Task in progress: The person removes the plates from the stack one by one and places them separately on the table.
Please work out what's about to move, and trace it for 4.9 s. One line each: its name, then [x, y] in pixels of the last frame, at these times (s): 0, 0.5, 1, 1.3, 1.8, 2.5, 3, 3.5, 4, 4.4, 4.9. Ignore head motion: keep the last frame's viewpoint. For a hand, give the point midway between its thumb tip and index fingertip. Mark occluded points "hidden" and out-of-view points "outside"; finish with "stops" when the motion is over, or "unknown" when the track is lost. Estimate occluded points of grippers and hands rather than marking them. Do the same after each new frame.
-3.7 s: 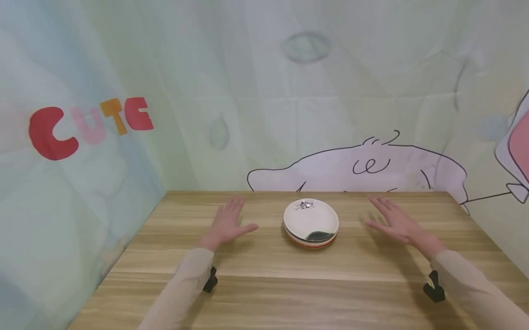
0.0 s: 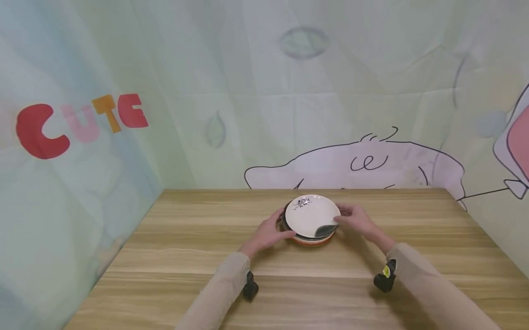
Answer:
white plate with dark green patch: [312, 216] [318, 217] [325, 214] [333, 209] [349, 204] [366, 204] [368, 210] [365, 216] stops
right hand: [323, 210] [327, 210] [336, 205] [344, 202] [359, 198] [377, 200] [378, 206] [375, 211] [374, 215] [374, 218] [377, 219]

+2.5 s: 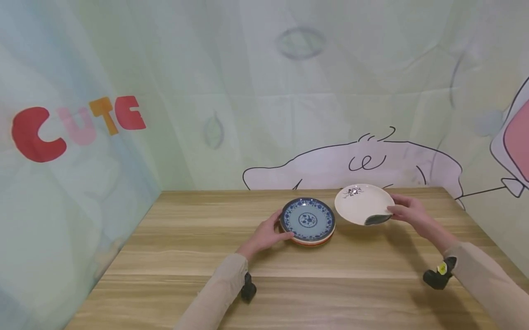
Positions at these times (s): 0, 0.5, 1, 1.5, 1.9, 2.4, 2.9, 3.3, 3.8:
white plate with dark green patch: [365, 204] [366, 210] [364, 216] stops
right hand: [375, 200] [377, 206] [374, 210] [373, 214] [373, 218] [376, 219] [370, 203] [346, 201] [331, 204]

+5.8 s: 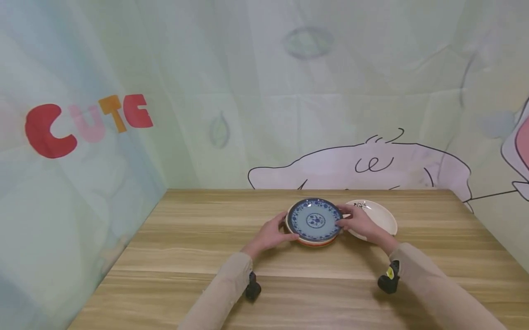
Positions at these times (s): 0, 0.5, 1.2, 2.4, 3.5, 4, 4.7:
blue patterned plate: [315, 220] [320, 221] [333, 218] [369, 209] [402, 214] [417, 215] [428, 222]
right hand: [324, 213] [329, 211] [341, 207] [380, 202] [408, 211] [431, 218] [445, 226]

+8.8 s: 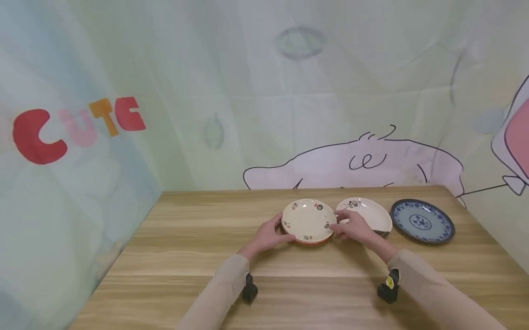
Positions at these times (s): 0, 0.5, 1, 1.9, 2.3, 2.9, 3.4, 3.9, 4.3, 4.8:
cream floral plate: [309, 220] [310, 220] [312, 220] [323, 221] [334, 224] [350, 235] [369, 251] [383, 266] [390, 273] [394, 276]
right hand: [321, 218] [321, 219] [324, 216] [334, 213] [345, 214] [358, 223] [374, 233] [384, 244] [389, 249] [393, 253]

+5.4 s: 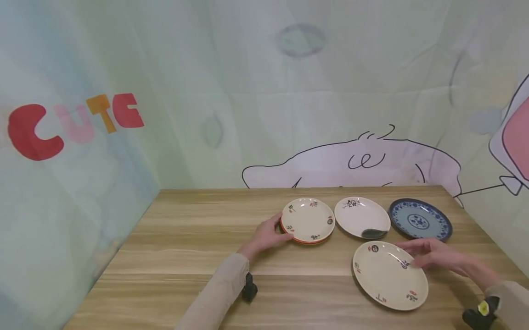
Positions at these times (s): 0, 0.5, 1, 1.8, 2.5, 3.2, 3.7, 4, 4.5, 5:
right hand: [390, 252] [389, 248] [386, 238] [340, 220] [322, 219] [320, 221] stops

